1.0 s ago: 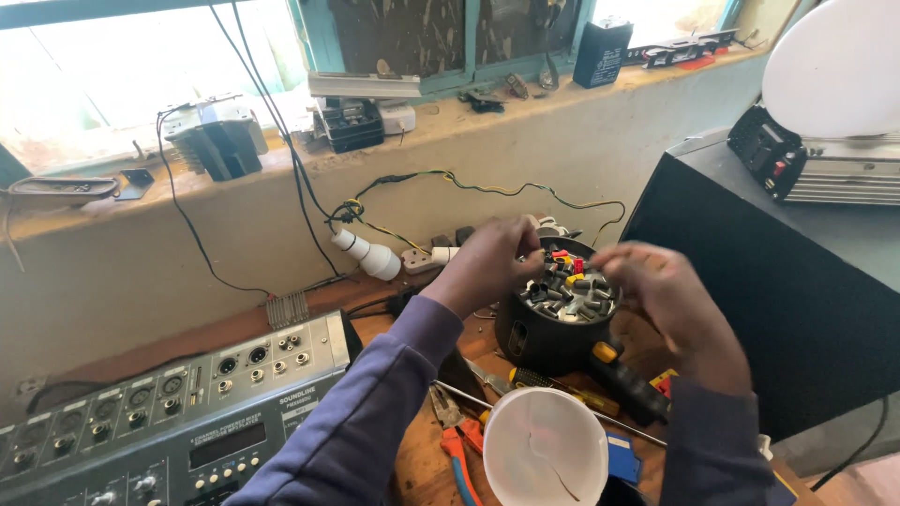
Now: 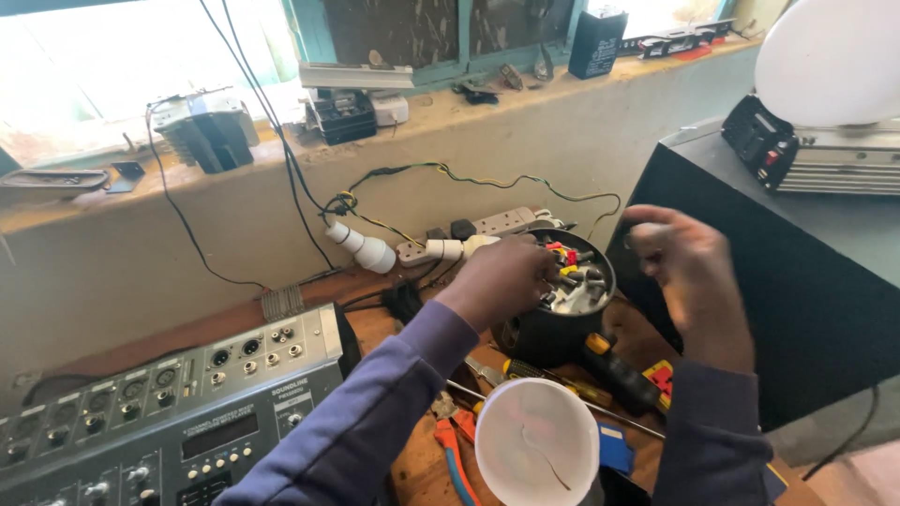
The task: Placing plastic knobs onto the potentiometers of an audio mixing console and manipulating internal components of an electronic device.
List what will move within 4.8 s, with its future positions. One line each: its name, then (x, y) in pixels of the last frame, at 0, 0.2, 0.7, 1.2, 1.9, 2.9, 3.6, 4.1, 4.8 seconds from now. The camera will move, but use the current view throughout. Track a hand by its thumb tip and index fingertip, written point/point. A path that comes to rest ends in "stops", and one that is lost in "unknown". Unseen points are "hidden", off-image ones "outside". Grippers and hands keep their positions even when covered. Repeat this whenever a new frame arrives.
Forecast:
small grey plastic knob: (637, 236) (671, 228) hidden hidden hidden hidden hidden hidden hidden
left hand: (542, 287)/(550, 282) (538, 281)/(534, 287) (553, 235)/(538, 243) (516, 216)/(525, 218) (520, 243)/(523, 245) (545, 254)/(550, 254) (520, 246)/(506, 232) (528, 235)/(525, 244) (523, 256)/(518, 256)
right hand: (639, 233)/(626, 215) (686, 226)/(661, 208) (573, 280)/(574, 275) (661, 232)/(649, 222) (589, 265)/(590, 268) (599, 233)/(593, 228) (615, 262)/(585, 255) (644, 219)/(625, 208) (591, 245)/(584, 241)

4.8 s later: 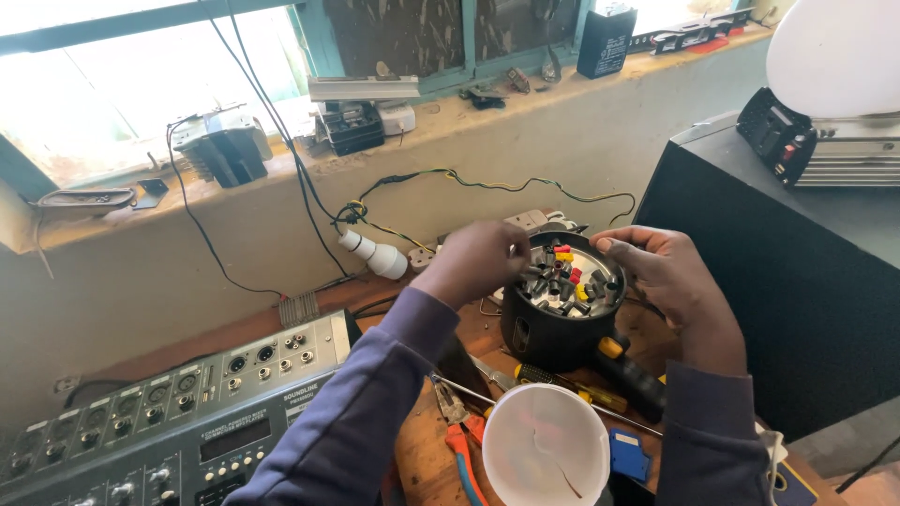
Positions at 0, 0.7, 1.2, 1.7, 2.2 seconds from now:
small dark plastic knob: hidden hidden hidden (500, 225) (357, 299)
left hand: (528, 260)/(524, 260) (524, 262)/(529, 261) (533, 268)/(529, 259) (532, 240)/(520, 235) (392, 310)/(380, 304)
right hand: (595, 247)/(590, 244) (589, 271)/(579, 272) (551, 295)/(552, 292) (600, 242)/(595, 236) (547, 264)/(549, 254)

